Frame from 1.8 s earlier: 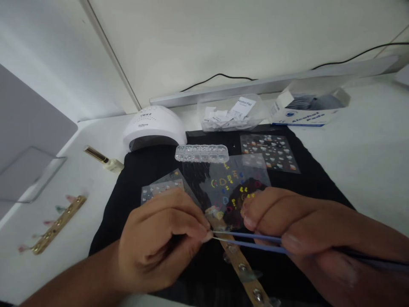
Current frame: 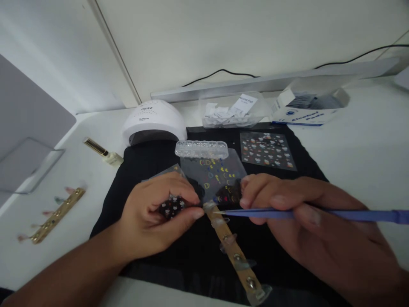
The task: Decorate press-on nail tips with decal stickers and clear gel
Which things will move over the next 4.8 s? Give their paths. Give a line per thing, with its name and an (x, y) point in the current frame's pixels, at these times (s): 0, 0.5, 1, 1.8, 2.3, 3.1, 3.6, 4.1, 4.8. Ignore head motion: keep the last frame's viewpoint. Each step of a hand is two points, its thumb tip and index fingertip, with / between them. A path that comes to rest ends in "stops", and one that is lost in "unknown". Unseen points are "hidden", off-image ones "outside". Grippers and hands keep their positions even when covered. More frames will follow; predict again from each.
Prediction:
blue tweezers: (316, 215) hidden (330, 255) (310, 255) (332, 275) (320, 273) (320, 270) (318, 269) (314, 267)
clear sheet of colorful letter stickers: (214, 175) (187, 172) (188, 182) stops
left hand: (200, 210)/(200, 206) (171, 178)/(167, 161) (212, 256)/(221, 257) (216, 271)/(200, 294) (226, 281)/(203, 292) (216, 276)/(202, 296) (211, 282)/(205, 299) (214, 290)/(207, 306) (219, 282)/(213, 300)
right hand: (300, 203)/(284, 212) (329, 254)/(300, 260) (301, 251)/(281, 261) (284, 247)/(270, 263) (315, 264)/(291, 268) (306, 264)/(283, 270) (306, 265)/(283, 269) (299, 259)/(278, 264) (298, 261)/(273, 264)

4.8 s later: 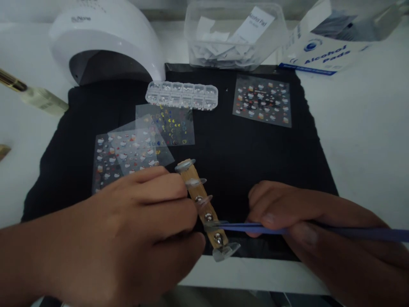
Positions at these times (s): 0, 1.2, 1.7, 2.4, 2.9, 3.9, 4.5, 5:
blue tweezers: (316, 230) (319, 234) (321, 230) (326, 223) (322, 222) (324, 222) (318, 219) (324, 220)
left hand: (189, 238)/(180, 255) (196, 250)/(169, 261) (196, 246)/(176, 250) (189, 233)/(175, 255) (196, 236)/(179, 254) (193, 235)/(184, 252) (199, 240)/(175, 254) (198, 241)/(172, 259)
right hand: (291, 221)/(259, 225) (314, 232)/(277, 233) (303, 215)/(271, 221) (297, 213)/(263, 224) (295, 207)/(260, 220) (295, 208)/(260, 219) (296, 203)/(266, 216) (299, 209)/(267, 226)

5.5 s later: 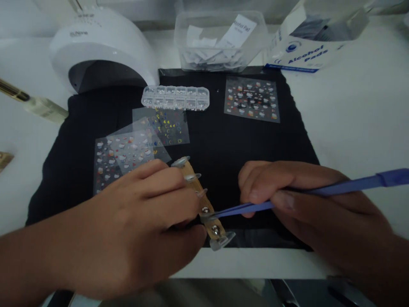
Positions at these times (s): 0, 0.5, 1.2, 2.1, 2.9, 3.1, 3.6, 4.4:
blue tweezers: (307, 195) (310, 196) (309, 195) (319, 181) (333, 181) (338, 181) (350, 171) hidden
left hand: (194, 224)/(180, 243) (194, 226)/(185, 242) (195, 220)/(190, 233) (193, 223)/(205, 216) (190, 230)/(200, 231) (191, 231)/(201, 233) (116, 116)/(115, 121) (161, 134)/(152, 99)
right hand: (269, 189)/(249, 207) (263, 188)/(248, 205) (259, 189)/(250, 204) (282, 169)/(264, 178) (300, 169)/(271, 175) (301, 172)/(271, 174) (327, 160)/(286, 168) unknown

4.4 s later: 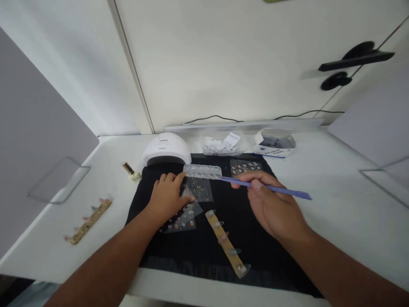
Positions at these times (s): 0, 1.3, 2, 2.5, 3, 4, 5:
blue tweezers: (263, 187) (278, 207) (265, 224) (266, 225) (268, 215) (267, 229) (257, 226)
clear sheet of colorful letter stickers: (197, 189) (191, 171) (213, 190) (213, 193) (215, 199) (221, 207) (218, 208)
left hand: (190, 195)/(184, 173) (188, 176)/(183, 182) (204, 202)/(195, 182) (205, 215)/(203, 200) (208, 220)/(205, 197) (205, 232)/(216, 206) (206, 224)/(212, 215)
right hand: (249, 177)/(239, 179) (276, 206)/(259, 204) (259, 223)/(241, 221) (265, 226)/(246, 225) (267, 210)/(251, 213) (271, 230)/(252, 234) (259, 227)/(244, 228)

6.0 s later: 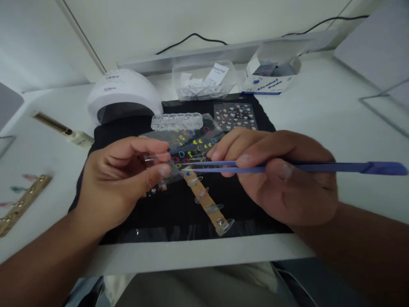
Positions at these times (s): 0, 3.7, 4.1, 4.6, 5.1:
blue tweezers: (293, 168) (265, 164) (266, 159) hidden (374, 253)
clear sheet of colorful letter stickers: (187, 144) (201, 164) (199, 162) (166, 139) (163, 143)
left hand: (171, 165)/(167, 146) (184, 183)/(188, 159) (181, 174)/(180, 158) (151, 141)/(146, 125) (193, 250)/(198, 248)
right hand: (269, 158)/(236, 170) (259, 162)/(234, 158) (269, 159)/(241, 160) unknown

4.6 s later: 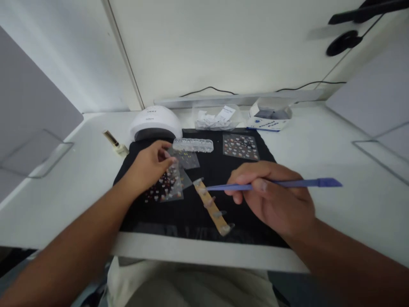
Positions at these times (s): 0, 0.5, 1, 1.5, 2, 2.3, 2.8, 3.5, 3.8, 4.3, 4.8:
blue tweezers: (272, 185) (307, 233) (272, 208) (264, 213) stops
left hand: (174, 159)/(171, 147) (202, 242)/(205, 238) (220, 245)/(217, 235) (216, 240)/(217, 239) (217, 240)/(217, 236) (216, 240)/(218, 237) (215, 241)/(216, 234) (216, 254)/(220, 244) (215, 255)/(220, 247) (215, 257)/(220, 250) (213, 255)/(219, 250)
right hand: (256, 182)/(239, 184) (282, 227)/(264, 232) (259, 212)/(248, 221) (255, 210)/(246, 225) (256, 214)/(245, 226) (255, 212)/(245, 225) (255, 214)/(244, 223) (255, 214)/(244, 225) (257, 217)/(245, 225) (256, 216)/(245, 226) (260, 219)/(247, 225)

